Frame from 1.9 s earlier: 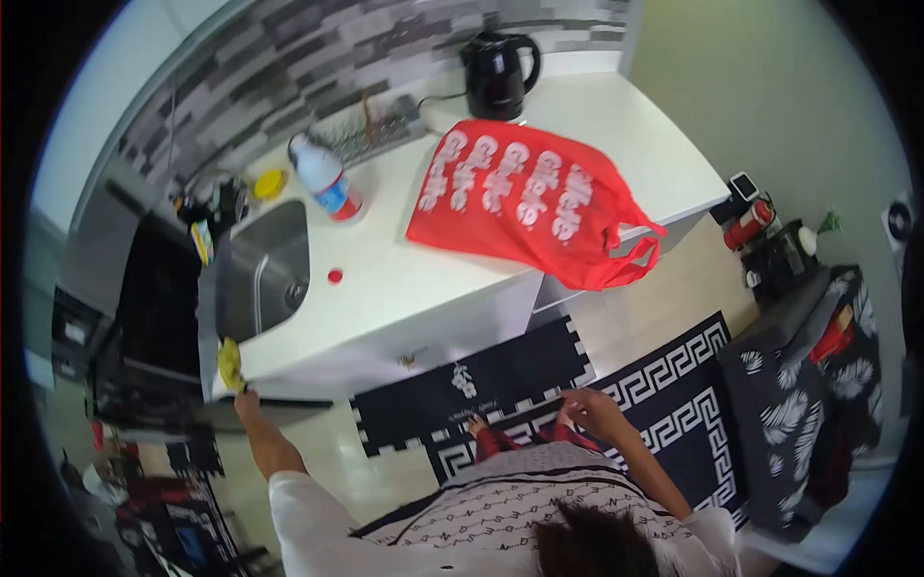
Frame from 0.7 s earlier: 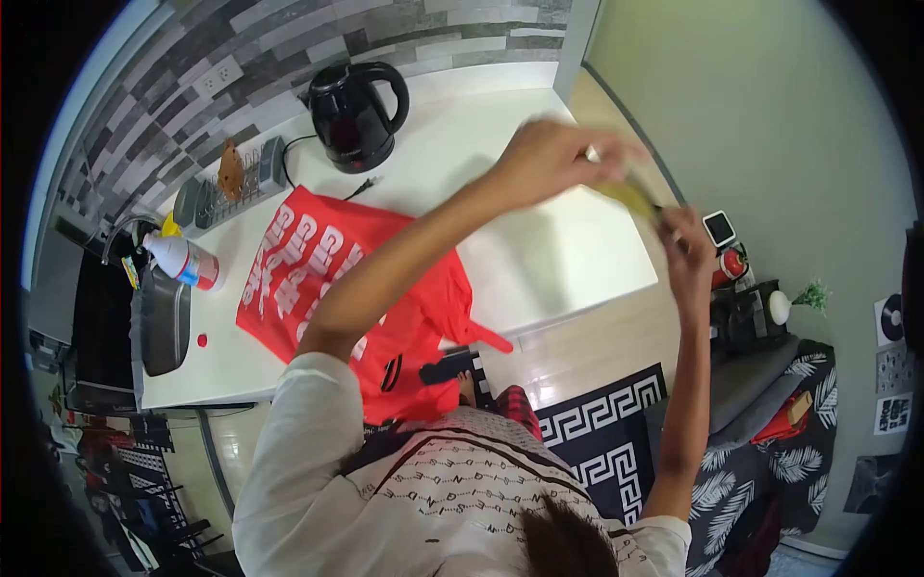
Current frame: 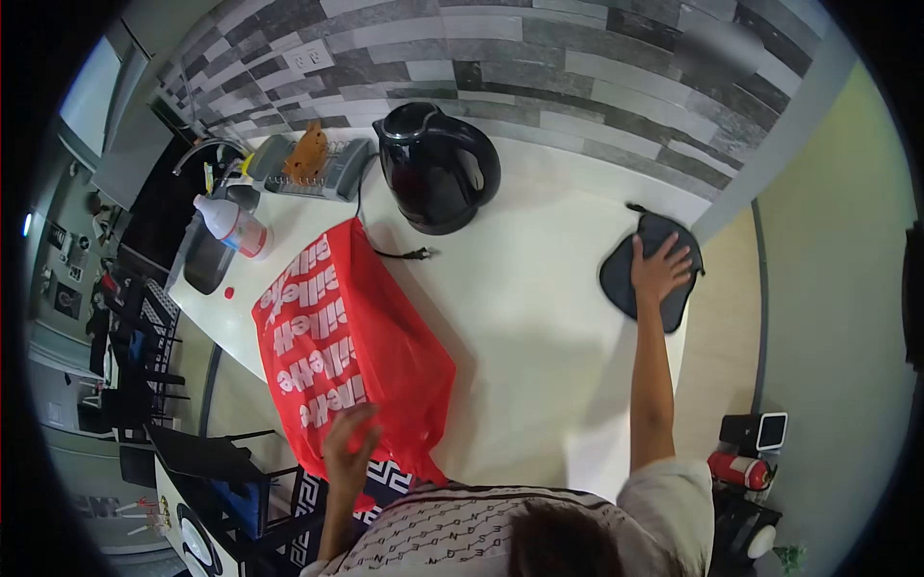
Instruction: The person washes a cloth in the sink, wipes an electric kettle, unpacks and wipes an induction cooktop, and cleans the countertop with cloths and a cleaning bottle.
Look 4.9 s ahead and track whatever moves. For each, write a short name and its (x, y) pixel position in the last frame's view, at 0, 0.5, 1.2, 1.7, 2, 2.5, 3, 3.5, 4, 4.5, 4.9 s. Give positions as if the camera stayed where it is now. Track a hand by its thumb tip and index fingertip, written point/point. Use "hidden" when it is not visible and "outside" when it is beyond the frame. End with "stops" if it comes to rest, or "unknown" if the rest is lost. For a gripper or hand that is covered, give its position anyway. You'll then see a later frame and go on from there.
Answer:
black electric kettle: (432, 169) (431, 163) (390, 213) (388, 226) (387, 223) (410, 163) (413, 158) (413, 158) (413, 158) (413, 158) (425, 169)
black kettle base with cord: hidden hidden hidden (429, 265) (431, 264) (435, 226) (438, 195) stops
dark gray and yellow cloth: (647, 270) (529, 389) (514, 215) (433, 182) (414, 175) (598, 262) (617, 268) (421, 250) (396, 222) (444, 305) (448, 310)
left hand: (380, 431)/(376, 412) (506, 171)/(490, 148) (445, 267)/(429, 267) (443, 294)/(424, 285) (438, 292)/(423, 286) (475, 183)/(470, 194) (414, 273)/(412, 253) (370, 241)/(372, 230) (356, 133)/(364, 133) (479, 100)/(472, 92) (457, 100)/(451, 86)
right hand: (633, 239)/(673, 237) (492, 405)/(520, 366) (476, 202)/(502, 174) (399, 177)/(398, 163) (382, 169)/(381, 169) (582, 242)/(599, 220) (592, 248)/(628, 233) (390, 259)/(382, 235) (357, 211)/(353, 190) (433, 303)/(434, 279) (448, 142)/(467, 123)

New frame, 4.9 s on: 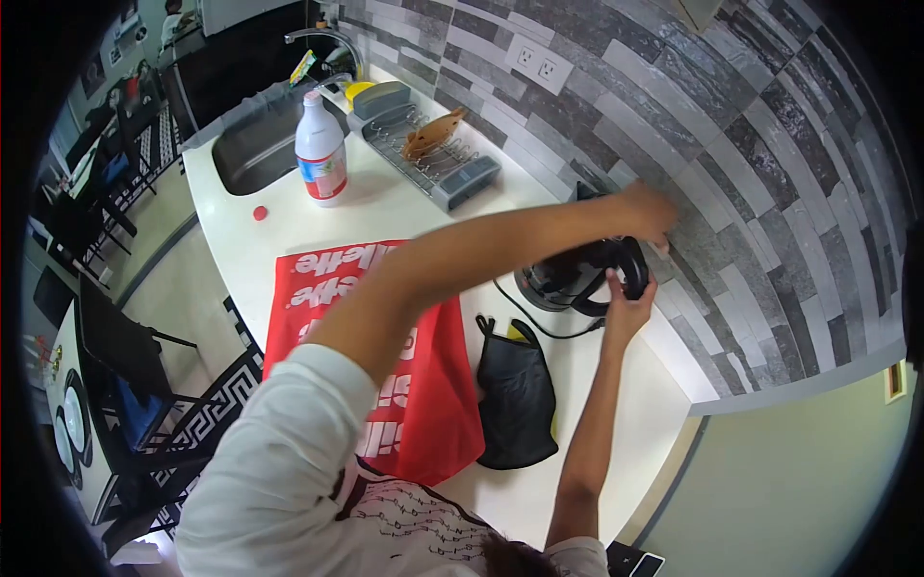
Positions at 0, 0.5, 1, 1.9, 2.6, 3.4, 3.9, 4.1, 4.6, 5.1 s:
black electric kettle: (577, 271) (580, 217) (213, 188) (226, 162) (241, 130) (189, 112) (179, 174) (188, 183) (218, 179) (218, 179)
gray cloth: hidden hidden hidden (223, 120) (223, 120) (223, 120) (223, 120) (241, 116) (251, 93) (248, 111)
left hand: (662, 254)/(657, 230) (480, 186)/(493, 135) (157, 124)/(186, 86) (207, 95)/(215, 87) (223, 98)/(240, 101) (208, 50)/(229, 43) (232, 102)/(239, 90) (240, 106)/(237, 99) (248, 84)/(251, 79) (225, 103)/(227, 86)
right hand: (619, 271)/(641, 265) (628, 227)/(665, 214) (187, 146)/(236, 90) (196, 120)/(212, 109) (222, 105)/(235, 98) (184, 91)/(201, 75) (161, 189)/(168, 180) (167, 205)/(169, 202) (163, 189)/(156, 198) (200, 128)/(206, 120)

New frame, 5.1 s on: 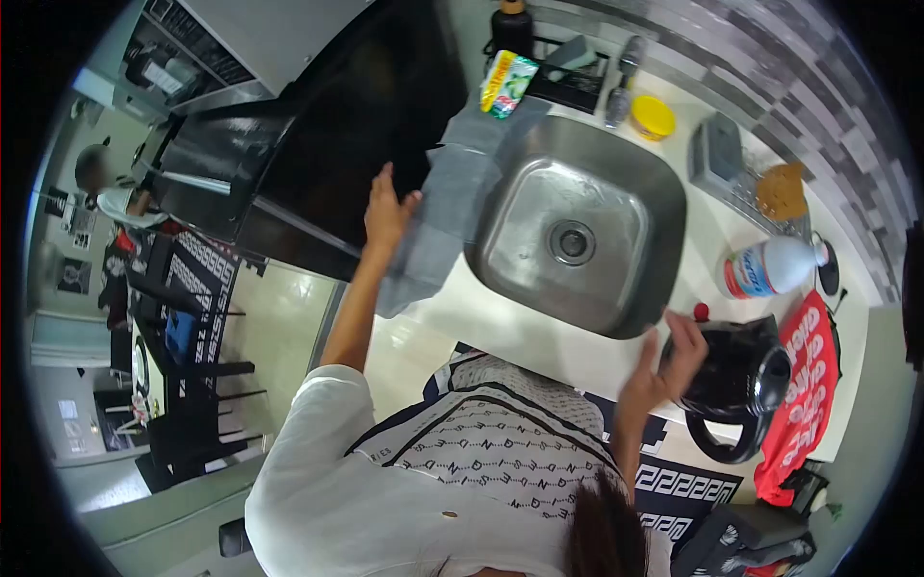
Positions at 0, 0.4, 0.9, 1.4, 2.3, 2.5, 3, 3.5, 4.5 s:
gray cloth: (409, 274) (380, 261) (591, 201) (585, 173) (575, 171) (578, 180) (585, 177) (589, 183) (541, 13)
left hand: (420, 194)/(389, 163) (373, 263)/(369, 265) (583, 175)/(584, 179) (588, 148)/(592, 145) (587, 139)/(581, 144) (583, 188)/(569, 184) (583, 155)/(584, 155) (605, 157)/(592, 149) outside/(535, 1)
right hand: (653, 330)/(670, 315) (597, 139)/(595, 136) (579, 143)/(571, 143) (586, 153)/(596, 149) (587, 164)/(590, 167) (588, 163)/(589, 159) (624, 137)/(632, 109) (620, 163)/(597, 154) (565, 8)/outside

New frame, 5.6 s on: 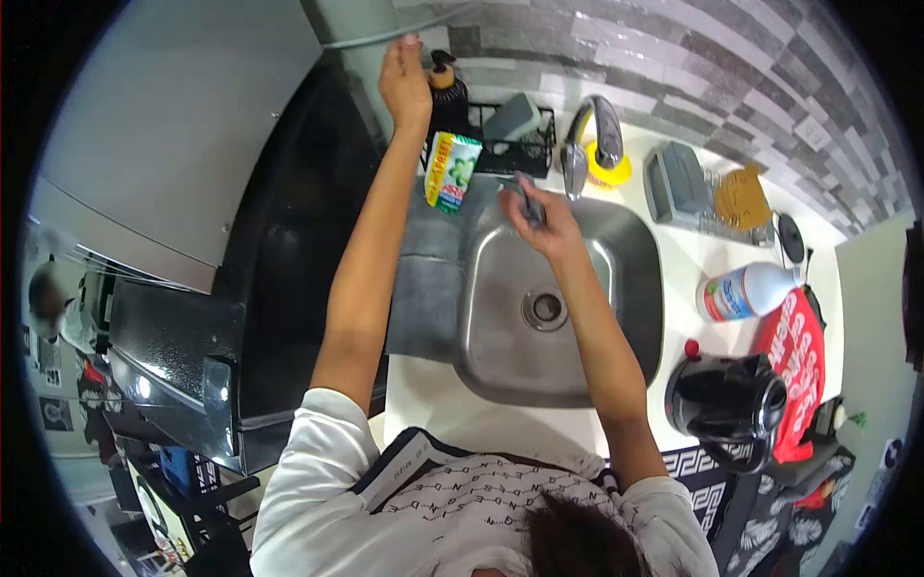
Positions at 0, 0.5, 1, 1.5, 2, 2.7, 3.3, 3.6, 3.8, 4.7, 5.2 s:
gray cloth: (530, 206) (581, 263) (563, 261) (552, 258) (556, 266) (541, 269) (545, 268) (547, 267) (548, 267) (556, 257) (559, 269)
left hand: (414, 42)/(424, 46) (537, 161)/(546, 161) (581, 185)/(576, 196) (581, 171)/(573, 178) (583, 175)/(578, 177) (562, 181)/(553, 189) (543, 230)/(554, 237) (551, 244)/(556, 251) (547, 245)/(550, 251) (548, 234)/(556, 238) (571, 253)/(565, 251)
right hand: (534, 179)/(517, 176) (579, 247)/(578, 261) (560, 234)/(559, 244) (543, 226)/(537, 236) (549, 250)/(542, 250) (530, 242)/(527, 246) (541, 221)/(531, 230) (553, 225)/(537, 235) (553, 229)/(535, 238) (553, 233)/(559, 236) (557, 233)/(558, 253)

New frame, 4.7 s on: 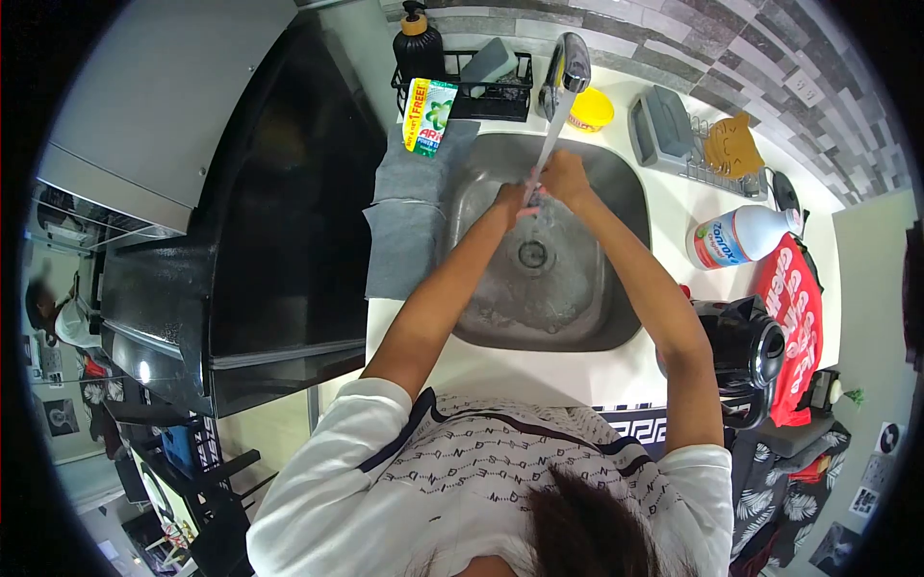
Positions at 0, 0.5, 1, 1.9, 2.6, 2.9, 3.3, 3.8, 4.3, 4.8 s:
gray cloth: (537, 198) (540, 208) (530, 195) (545, 192) (549, 176) (561, 191) (578, 207) (575, 233) (571, 266) (701, 417)
left hand: (529, 175)/(538, 180) (551, 191)/(546, 191) (521, 179)/(510, 170) (560, 171)/(561, 130) (551, 177)/(544, 167) (564, 183)/(558, 171) (522, 178)/(515, 147) (511, 219)/(508, 200) (575, 281)/(573, 235) (702, 388)/(705, 374)
right hand: (533, 172)/(539, 175) (537, 172)/(539, 193) (518, 179)/(520, 178) (543, 158)/(534, 155) (548, 163)/(555, 131) (578, 175)/(554, 165) (581, 174)/(566, 172) (576, 175)/(570, 202) (591, 246)/(575, 245) (710, 427)/(711, 421)

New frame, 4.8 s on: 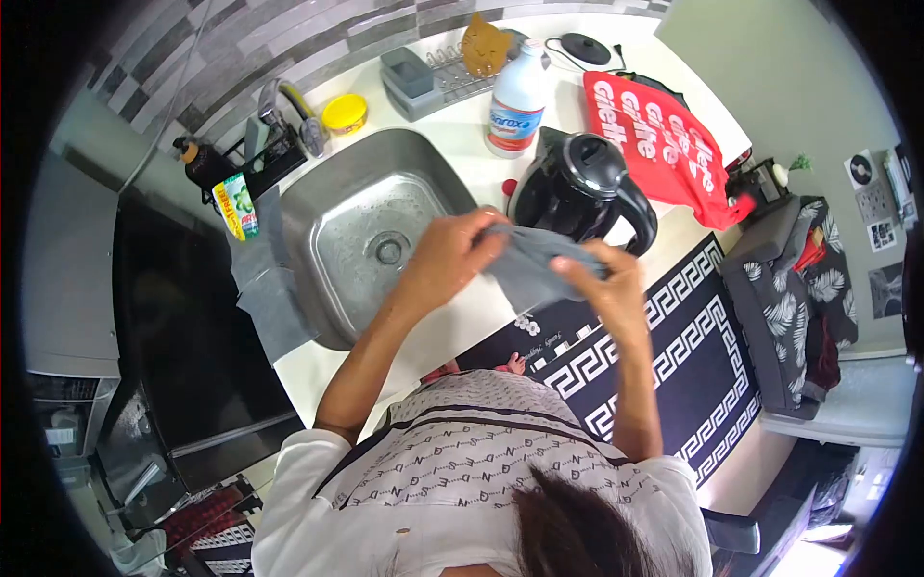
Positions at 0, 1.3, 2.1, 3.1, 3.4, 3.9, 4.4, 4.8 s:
black electric kettle: (577, 190) (588, 198) (578, 200) (539, 201) (541, 201) (547, 231) (543, 211) (542, 205)
gray cloth: (537, 264) (576, 242) (615, 246) (626, 162) (587, 179) (587, 161) (605, 152) (583, 170)
left hand: (505, 238)/(504, 225) (619, 153)/(593, 143) (604, 141)/(590, 136) (590, 247)/(555, 230) (579, 250)/(545, 231) (569, 248)/(545, 229) (547, 240)/(538, 228) (522, 233)/(522, 232)
right hand: (555, 265)/(564, 261) (608, 227)/(613, 222) (646, 239)/(634, 226) (635, 177)/(591, 143) (596, 209)/(577, 192) (575, 217)/(557, 188) (619, 197)/(615, 159) (597, 146)/(553, 163)

